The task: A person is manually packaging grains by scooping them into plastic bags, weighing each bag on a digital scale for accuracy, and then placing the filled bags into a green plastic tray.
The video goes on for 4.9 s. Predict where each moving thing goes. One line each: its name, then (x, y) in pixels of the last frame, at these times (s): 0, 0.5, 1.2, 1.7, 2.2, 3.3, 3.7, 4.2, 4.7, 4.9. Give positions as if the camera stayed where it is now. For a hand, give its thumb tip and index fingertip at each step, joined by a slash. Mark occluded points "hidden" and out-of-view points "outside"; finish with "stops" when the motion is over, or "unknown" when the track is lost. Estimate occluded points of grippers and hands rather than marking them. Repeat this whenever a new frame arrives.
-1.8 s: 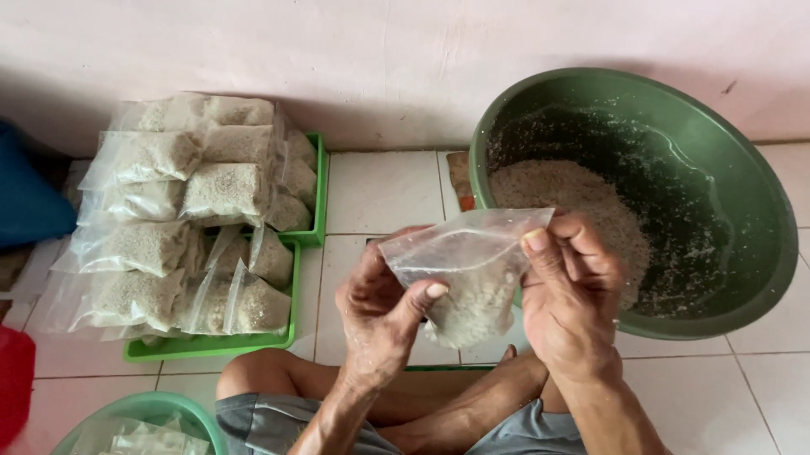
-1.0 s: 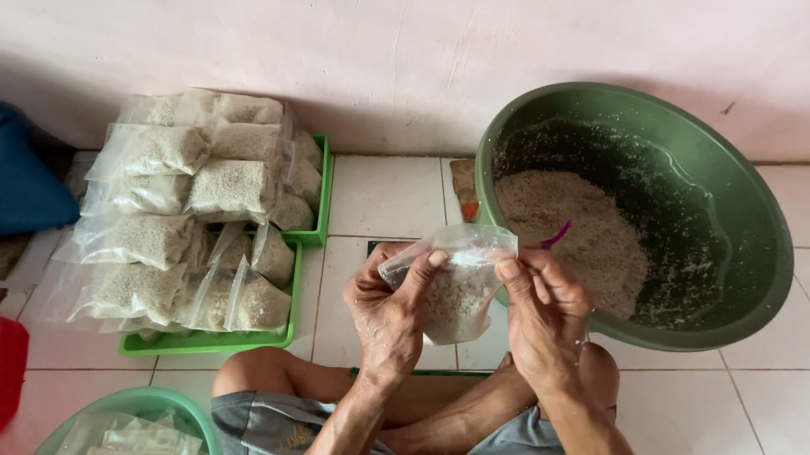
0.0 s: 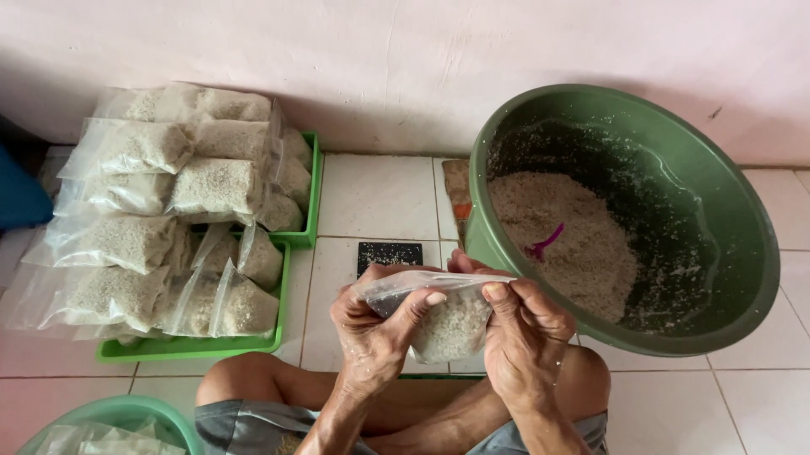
left hand: (440, 299)/(427, 282) (437, 289)/(417, 262) (446, 291)/(439, 282) (450, 301)/(434, 271) (448, 293)/(439, 280) (438, 284)/(427, 264) (436, 284)/(424, 266) (439, 288)/(433, 272) (437, 282)/(433, 278) (429, 276)/(427, 278)
right hand: (486, 295)/(492, 275) (478, 289)/(490, 274) (485, 280)/(488, 261) (478, 280)/(480, 265) (481, 272)/(477, 258) (464, 277)/(465, 263) (458, 281)/(464, 265) (464, 273)/(462, 267) (468, 276)/(465, 270) (461, 285)/(461, 272)

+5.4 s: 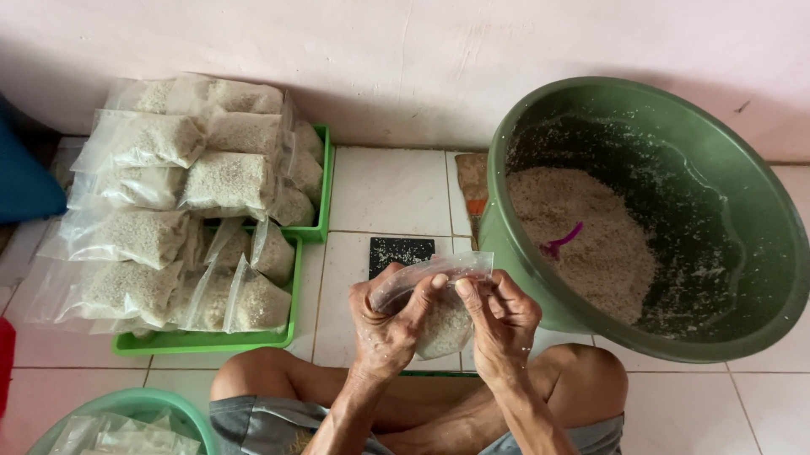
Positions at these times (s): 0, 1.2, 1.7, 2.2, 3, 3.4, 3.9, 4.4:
left hand: (442, 285)/(438, 288) (434, 292)/(427, 297) (436, 292)/(426, 296) (437, 296)/(433, 291) (389, 286)/(405, 310) (381, 281)/(398, 311) (417, 304)/(408, 303) (416, 313)/(417, 302)
right hand: (464, 288)/(462, 287) (470, 305)/(473, 277) (460, 295)/(465, 278) (454, 297)/(457, 281) (459, 297)/(452, 286) (475, 299)/(461, 290) (470, 295)/(462, 297) (454, 313)/(454, 300)

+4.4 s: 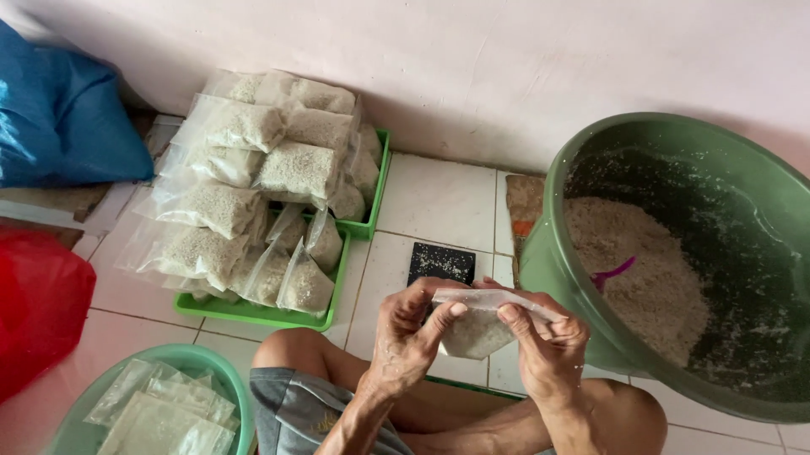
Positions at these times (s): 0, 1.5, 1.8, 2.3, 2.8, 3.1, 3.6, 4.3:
left hand: (465, 311)/(466, 301) (455, 381)/(444, 323) (446, 383)/(428, 337) (413, 361)/(386, 314) (360, 338)/(339, 284) (278, 321)/(251, 280) (183, 279)/(151, 268) (199, 180)/(189, 202)
right hand: (500, 317)/(502, 304) (485, 305)/(483, 293) (471, 289)/(469, 282) (423, 330)/(424, 293) (411, 300)/(407, 259) (497, 236)/(497, 213) (511, 254)/(508, 234) (506, 253)/(507, 239)

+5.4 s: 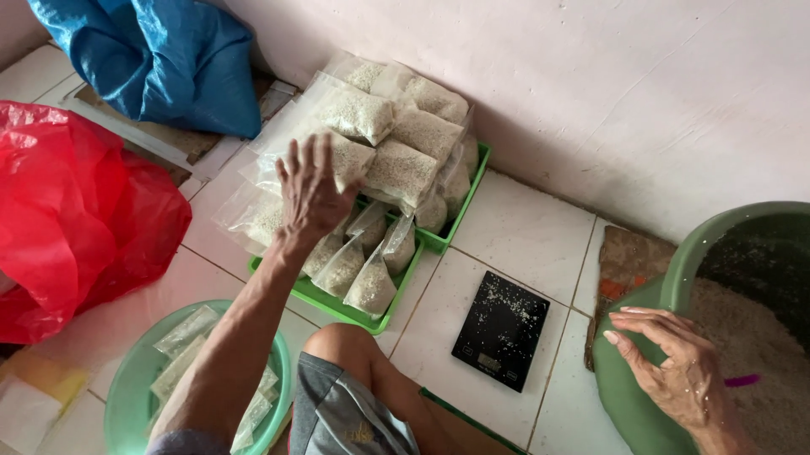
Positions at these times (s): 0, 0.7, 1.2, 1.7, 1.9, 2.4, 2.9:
left hand: (362, 173)/(328, 136) (359, 185)/(331, 145) (328, 327)/(299, 295) (258, 409)/(215, 377) (259, 412)/(209, 377) (264, 423)/(220, 383) (257, 389)/(215, 358)
right hand: (612, 342)/(616, 328) (617, 340)/(621, 327) (458, 355)/(465, 342) (301, 315)/(312, 312) (310, 310)/(319, 310) (440, 266)/(441, 269) unknown

